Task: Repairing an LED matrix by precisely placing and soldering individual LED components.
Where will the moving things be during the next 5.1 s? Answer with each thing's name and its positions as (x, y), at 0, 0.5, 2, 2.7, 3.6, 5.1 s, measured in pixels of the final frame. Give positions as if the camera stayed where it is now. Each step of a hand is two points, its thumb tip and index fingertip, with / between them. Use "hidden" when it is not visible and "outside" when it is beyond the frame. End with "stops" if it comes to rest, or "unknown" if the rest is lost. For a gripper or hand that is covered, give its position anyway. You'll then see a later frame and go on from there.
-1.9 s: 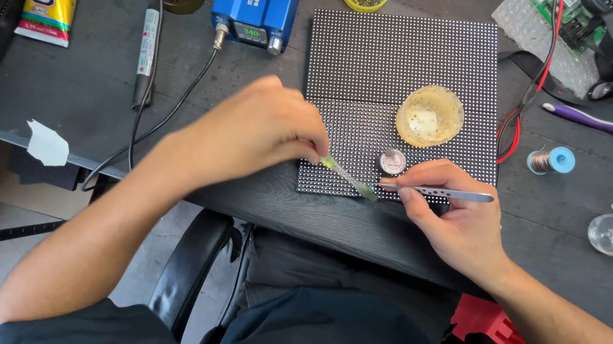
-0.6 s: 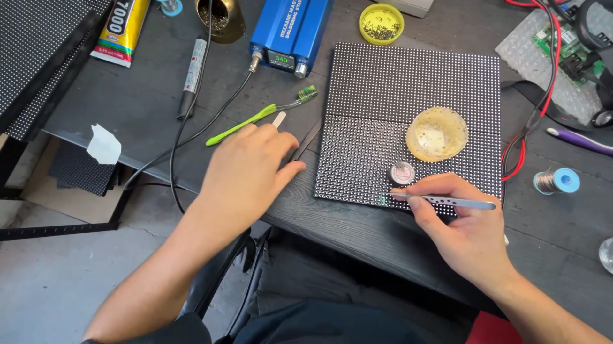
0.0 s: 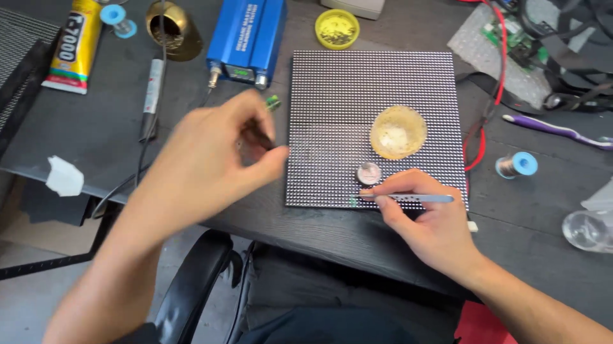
black tweezers: (257, 137) (417, 99) (418, 111) (358, 135) (306, 154) (326, 147)
silver perforated tweezers: (406, 198) (408, 198) (407, 196) (400, 193) (389, 188) (393, 189)
left hand: (281, 156)/(267, 146) (423, 131)/(408, 128) (426, 134)/(393, 122) (371, 164)/(341, 162) (334, 178)/(331, 175) (347, 171)/(344, 154)
right hand: (380, 198)/(375, 193) (383, 197)/(375, 194) (382, 195)/(376, 193) (373, 193)/(369, 187) (364, 190)/(363, 183) (364, 191)/(366, 184)

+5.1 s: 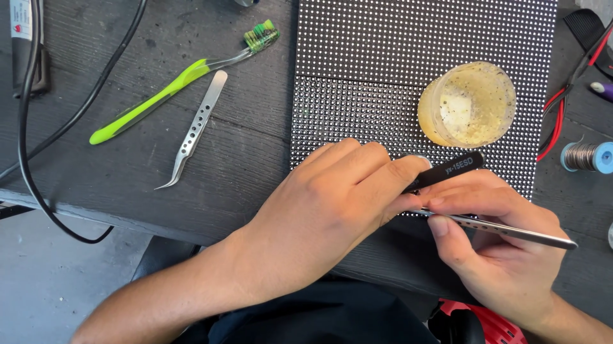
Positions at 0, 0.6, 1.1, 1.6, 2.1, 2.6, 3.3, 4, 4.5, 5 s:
left hand: (422, 197)/(421, 165) (417, 200)/(420, 170) (417, 199)/(422, 172) (415, 197)/(420, 167) (421, 197)/(419, 166) (420, 194)/(415, 172) stops
right hand: (432, 217)/(438, 207) (424, 219)/(427, 208) (421, 217)/(424, 208) (421, 217)/(424, 209) (428, 215)/(429, 209) stops

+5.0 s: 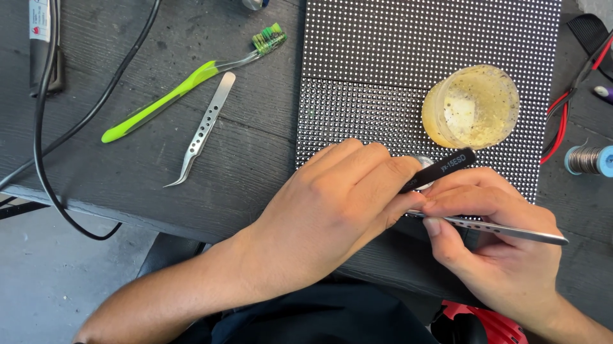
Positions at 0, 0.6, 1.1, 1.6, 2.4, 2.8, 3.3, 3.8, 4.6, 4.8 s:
black tweezers: (420, 178) (420, 178) (421, 179) (420, 178) (381, 180) (368, 197) (374, 221) (369, 228) (367, 230) (358, 226)
silver perforated tweezers: (485, 227) (485, 227) (485, 227) (488, 226) (498, 222) (508, 222) (520, 224) (511, 223) (517, 221) (518, 221)
left hand: (419, 194)/(414, 173) (421, 194)/(412, 174) (419, 194)/(414, 173) (421, 194)/(415, 169) (416, 212)/(368, 202) (409, 206)/(411, 191) (405, 214)/(427, 222) (418, 227)/(407, 247) (412, 216)/(422, 231) (423, 231)/(419, 237)
right hand: (426, 214)/(426, 212) (426, 216)/(429, 211) (427, 215)/(427, 212) (429, 214)/(430, 210) (451, 219)/(448, 211) (462, 221)/(458, 216) (468, 222)/(464, 213) (464, 220)/(460, 207) (467, 216)/(463, 208) (469, 217)/(467, 206)

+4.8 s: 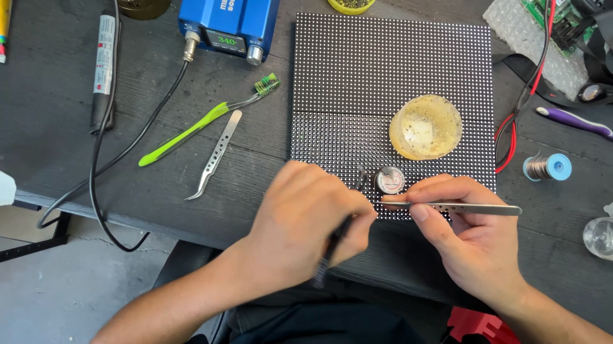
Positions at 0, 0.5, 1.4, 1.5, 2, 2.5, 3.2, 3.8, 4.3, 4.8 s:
black tweezers: (341, 230) (279, 143) (268, 149) stops
silver perforated tweezers: (451, 207) (457, 215) (467, 248) (469, 245) (441, 217) (435, 190) (427, 182) stops
yellow and blue soldering iron: hidden hidden hidden hidden (293, 180) (336, 230) (336, 262) (341, 260) (346, 263) (347, 252)
left hand: (371, 211)/(367, 214) (261, 166)/(284, 148) outside outside (277, 190)/(301, 215) (339, 253)/(350, 229) (355, 262)/(345, 256) (359, 260)/(350, 254) (363, 266)/(360, 256) (361, 253)/(364, 243)
right hand: (416, 208)/(415, 200) (420, 218)/(415, 203) (432, 250)/(425, 237) (431, 248)/(428, 236) (405, 218)/(394, 208) (406, 195)/(397, 184) (397, 190)/(386, 183) (396, 191)/(387, 185) stops

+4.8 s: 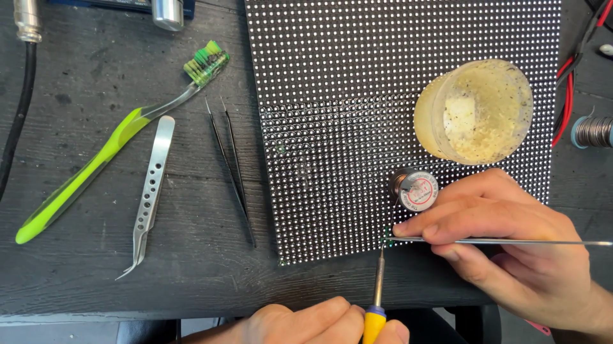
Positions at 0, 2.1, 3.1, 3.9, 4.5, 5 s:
left hand: (391, 319)/(400, 322) (399, 323)/(399, 319) (399, 321)/(398, 317) (394, 334)/(393, 323) (388, 338)/(378, 323) (389, 336)/(380, 325)

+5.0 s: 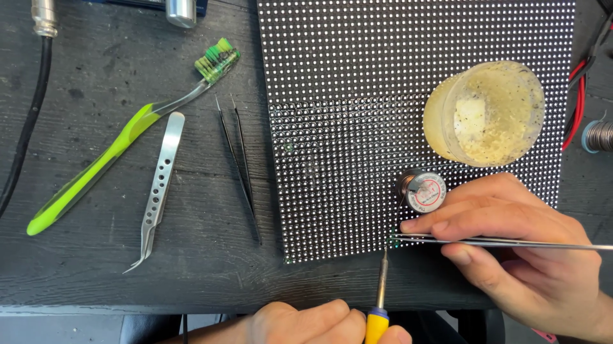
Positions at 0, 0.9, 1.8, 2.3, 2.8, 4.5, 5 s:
left hand: (398, 335)/(389, 324) (404, 330)/(410, 329) (400, 319)/(413, 318) stops

